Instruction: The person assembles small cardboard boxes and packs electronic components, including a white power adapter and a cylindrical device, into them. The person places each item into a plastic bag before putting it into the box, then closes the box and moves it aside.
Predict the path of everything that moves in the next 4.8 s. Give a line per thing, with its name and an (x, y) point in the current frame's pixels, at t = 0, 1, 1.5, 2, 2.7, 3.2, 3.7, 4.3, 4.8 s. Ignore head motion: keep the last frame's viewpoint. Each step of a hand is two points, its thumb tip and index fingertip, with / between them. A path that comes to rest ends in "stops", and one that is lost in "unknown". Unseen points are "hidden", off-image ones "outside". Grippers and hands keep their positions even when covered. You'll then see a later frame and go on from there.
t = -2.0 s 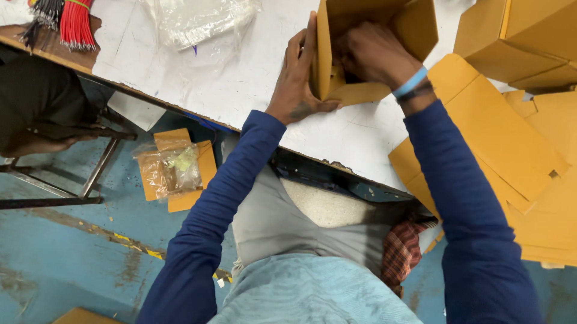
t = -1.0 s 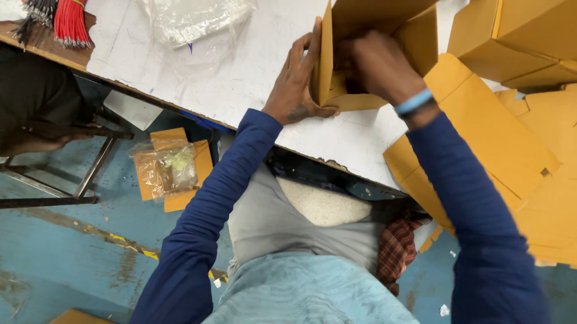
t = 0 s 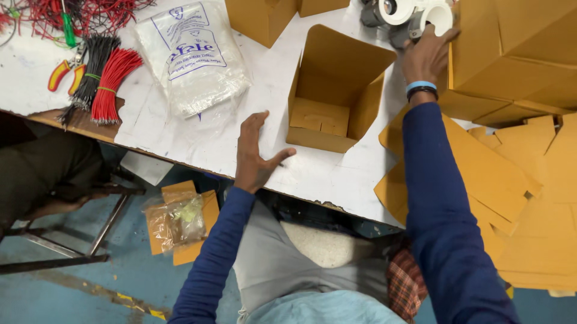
fold-up brown cardboard box blank: (469, 180) (422, 207) (425, 163) (427, 175) stops
cylindrical spotlight with white rim: (435, 20) (359, 138) (359, 138) (359, 138) (359, 138) (359, 138) (359, 138) (359, 138) (348, 157)
clear plastic bag: hidden (197, 88) (201, 85) (308, 200) (366, 243) (328, 214) (353, 196) (339, 167) (344, 156)
left hand: (293, 152)/(262, 115) (214, 99)/(191, 73) (210, 79)/(203, 78) (311, 207)/(306, 215) (340, 235)/(349, 202) (331, 209)/(335, 191) (341, 174)/(339, 174) (318, 142)/(315, 144) (317, 156)/(316, 151)
right hand: (406, 43)/(429, 29) (376, 191)/(400, 161) (393, 146)/(414, 116) (314, 237)/(324, 196) (406, 192)/(397, 196) (362, 189)/(363, 189) (392, 163)/(386, 168) (362, 137)/(358, 139) (353, 144)/(356, 145)

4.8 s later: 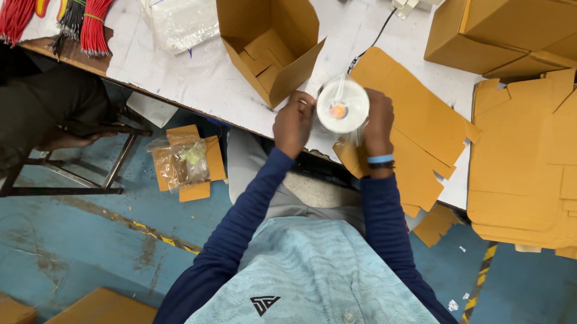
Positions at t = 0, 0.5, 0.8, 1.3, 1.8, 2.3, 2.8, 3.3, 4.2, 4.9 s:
small brown cardboard box: (269, 47) (269, 47) (269, 47) (280, 26) (280, 42) (297, 35) (296, 45) (296, 45) (312, 44) (307, 35)
cylindrical spotlight with white rim: (342, 106) (345, 105) (387, 87) (346, 78) (313, 70) (284, 64) (313, 73) (313, 85) hidden (280, 63)
white power adapter: (405, 7) (405, 7) (405, 7) (350, 73) (312, 117) (285, 150) (294, 157) (283, 150) (349, 41) hidden
clear plastic bag: (342, 106) (341, 102) (384, 86) (346, 77) (313, 69) (285, 63) (320, 70) (317, 79) hidden (283, 59)
left hand: (313, 104)/(313, 99) (320, 131)/(322, 95) (257, 96)/(260, 96) (242, 19)/(232, 6) (270, 51)/outside (268, 51)/outside (312, 79)/(318, 55) (310, 73)/(306, 59) (318, 103)/(316, 86) (316, 106)/(314, 97)
right hand: (353, 94)/(356, 95) (328, 124)/(337, 98) (371, 101)/(389, 71) unknown

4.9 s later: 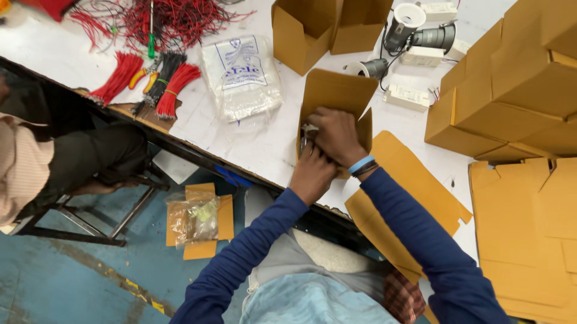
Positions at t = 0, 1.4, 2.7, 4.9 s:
small brown cardboard box: (335, 117) (346, 142) (337, 141) hidden
left hand: (334, 172)/(332, 165) (334, 181)/(322, 150) (319, 192)/(325, 173) (366, 197)/(356, 172)
right hand: (314, 130)/(312, 123) (378, 159)/(364, 154) (365, 183)/(359, 167) (466, 184)/(500, 163)

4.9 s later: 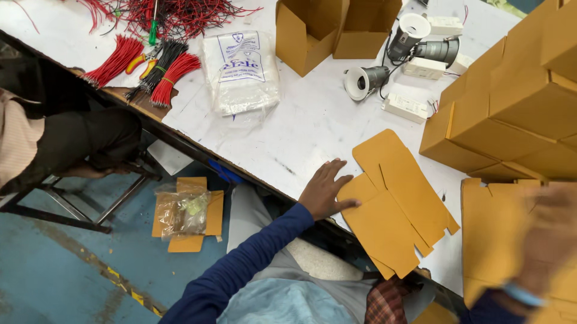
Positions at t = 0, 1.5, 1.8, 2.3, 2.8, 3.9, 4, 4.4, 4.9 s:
fold-up brown cardboard box blank: (397, 202) (330, 241) (347, 228) (370, 252) (316, 272) (313, 243) (315, 229) (370, 169) (334, 158)
left hand: (356, 204)/(349, 178) (361, 248)/(348, 167) (350, 224)/(310, 135) (308, 236)/(322, 218) (304, 240)/(305, 231) (289, 250)/(294, 231) (259, 199)/(279, 193) (308, 197)/(305, 178) (299, 153)/(294, 125)
right hand: (457, 199)/(493, 181) (387, 271)/(391, 238) (375, 278)/(368, 243) (409, 281)/(417, 244) (341, 258)/(338, 250) (351, 293)/(364, 252) (369, 291)/(387, 246) (345, 231)/(380, 203) (368, 182)/(377, 163)

